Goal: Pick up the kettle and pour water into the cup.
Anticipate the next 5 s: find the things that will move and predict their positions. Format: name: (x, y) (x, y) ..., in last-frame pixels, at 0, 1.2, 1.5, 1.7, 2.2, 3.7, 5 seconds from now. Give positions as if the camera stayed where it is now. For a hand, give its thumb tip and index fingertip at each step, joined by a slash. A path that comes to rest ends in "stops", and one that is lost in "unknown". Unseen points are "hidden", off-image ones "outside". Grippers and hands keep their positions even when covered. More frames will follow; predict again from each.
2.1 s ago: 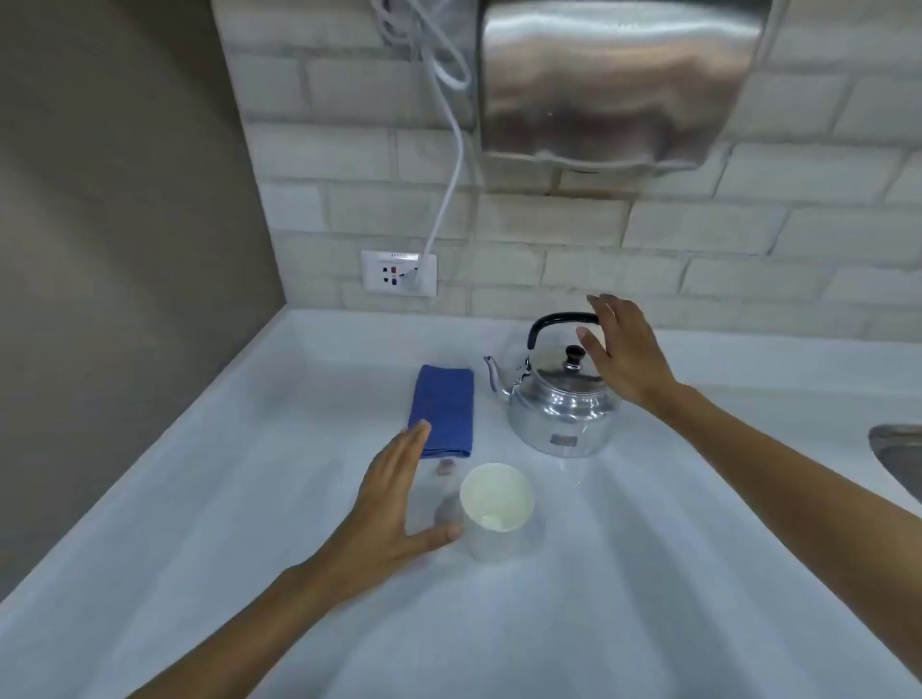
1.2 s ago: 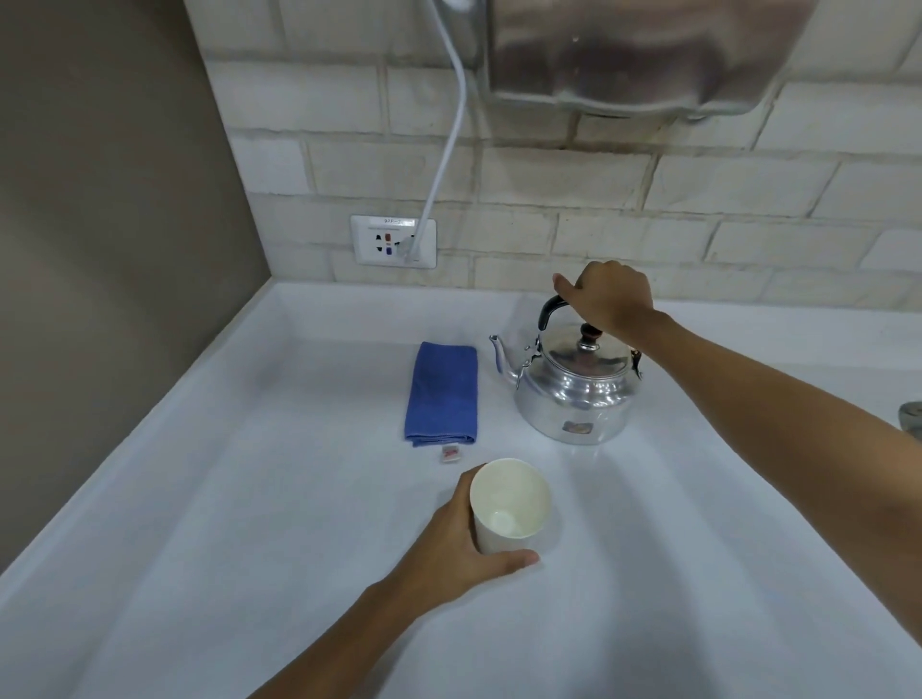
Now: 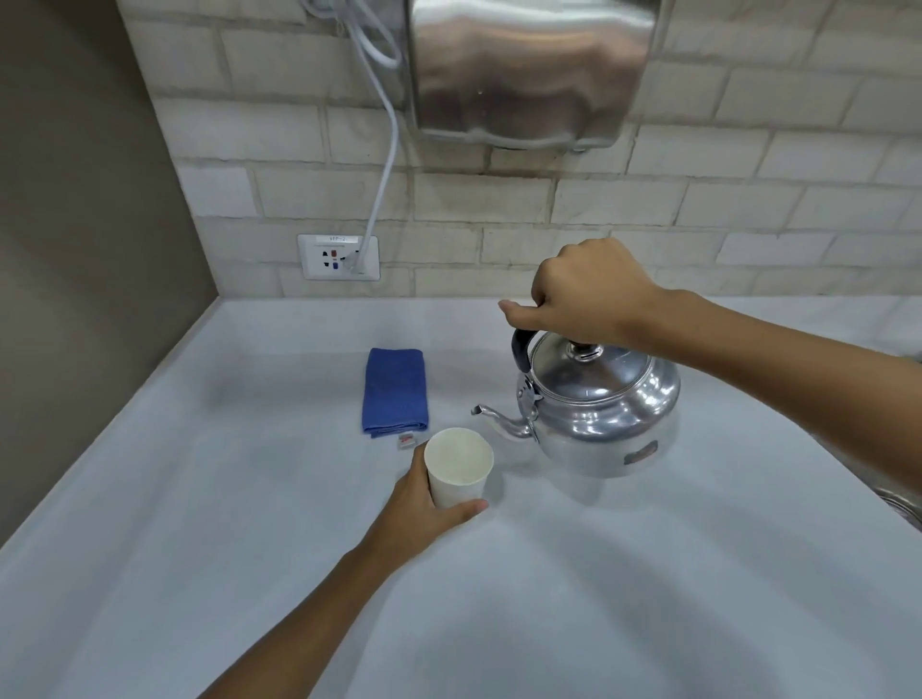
silver kettle with black handle: (599, 404) (608, 386) (611, 385) (612, 383) (621, 385) (628, 384) (631, 382)
right hand: (503, 299)/(577, 302) (486, 297)/(557, 289) stops

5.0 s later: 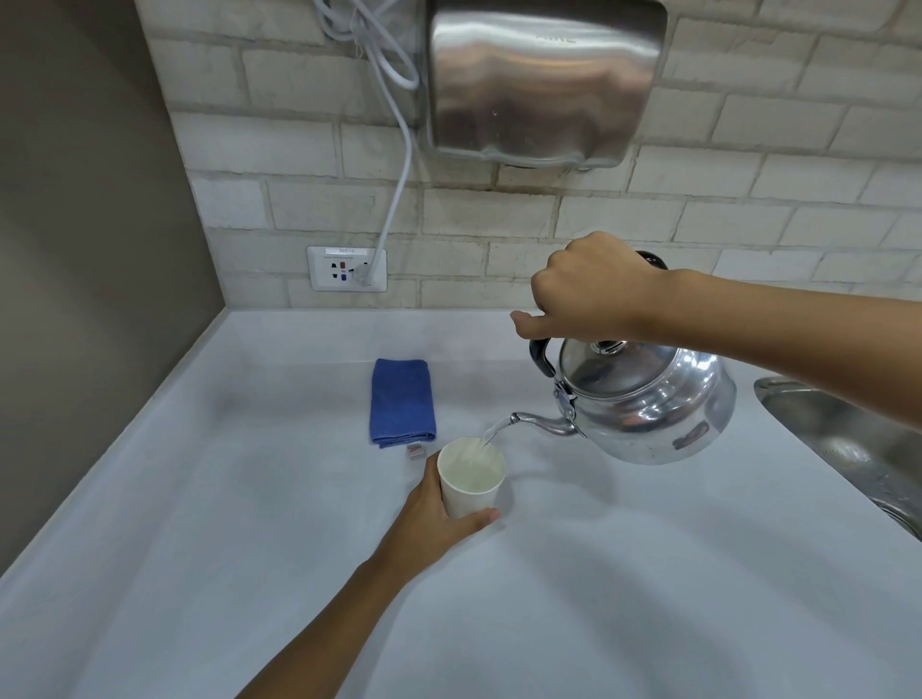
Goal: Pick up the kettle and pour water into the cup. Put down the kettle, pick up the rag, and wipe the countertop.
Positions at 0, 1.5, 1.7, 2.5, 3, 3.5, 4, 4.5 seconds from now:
silver kettle with black handle: (645, 392) (558, 393) (536, 378) (521, 380) stops
folded blue rag: (402, 402) (402, 402) (402, 402) (402, 402) (402, 402) (403, 402) (429, 427) (409, 427)
left hand: (503, 512)/(465, 446) (501, 515)/(462, 452) (501, 514)/(464, 452) (501, 515)/(464, 453) (401, 545)/(374, 463) (408, 386)/(399, 362) (447, 410)/(441, 386) (428, 412)/(432, 387)
right hand: (509, 306)/(576, 296) (542, 289)/(577, 309) (525, 283)/(554, 302) (508, 288)/(534, 307) (550, 439)/(564, 415) (550, 457)/(569, 426) stops

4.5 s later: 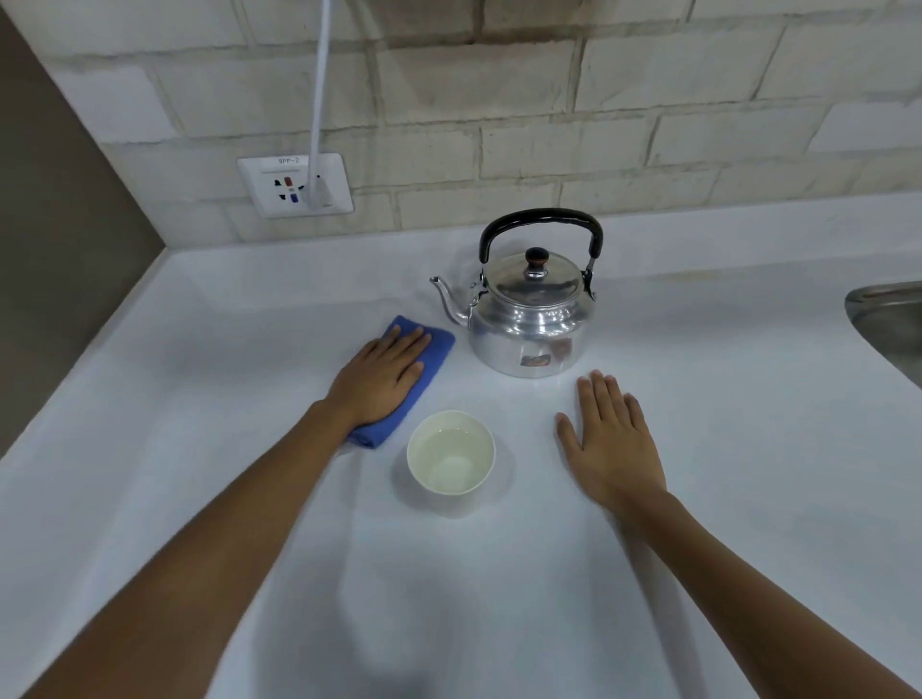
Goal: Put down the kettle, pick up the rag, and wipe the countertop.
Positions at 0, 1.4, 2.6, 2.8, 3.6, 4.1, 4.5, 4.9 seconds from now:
folded blue rag: (395, 382) (323, 616) (500, 659) (497, 658) (652, 475) (553, 470) (569, 480) (623, 430)
left hand: (416, 362)/(422, 331) (359, 562)/(336, 507) (377, 530)/(353, 471) (371, 472)/(342, 432) stops
right hand: (562, 416)/(587, 374) (564, 419)/(590, 381) (580, 460)/(603, 408) (452, 583)/(497, 504) (615, 438)/(638, 398) (507, 455)/(492, 405) (533, 465)/(517, 415) (587, 410)/(595, 370)

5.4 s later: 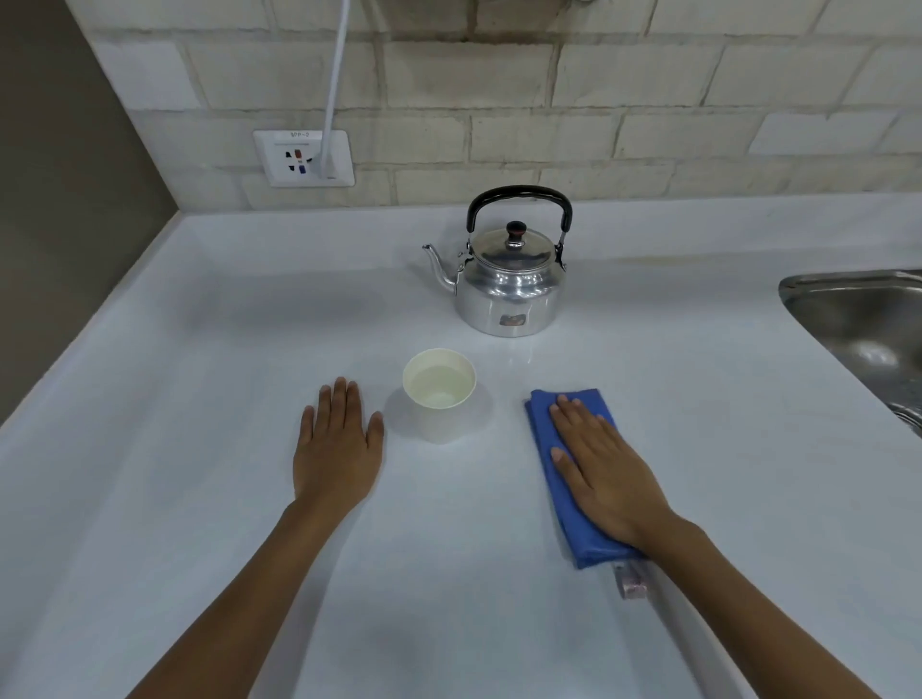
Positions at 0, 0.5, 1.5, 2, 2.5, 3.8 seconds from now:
folded blue rag: (586, 474) (546, 503) (487, 541) (349, 487) (298, 459) (367, 317)
left hand: (371, 415)/(344, 379) (342, 408)/(324, 380) (530, 509)/(515, 479) (374, 437)/(357, 393) (335, 425)/(337, 383) (391, 291)/(388, 269)
right hand: (552, 448)/(555, 399) (532, 439)/(534, 395) (577, 386)/(581, 353) stops

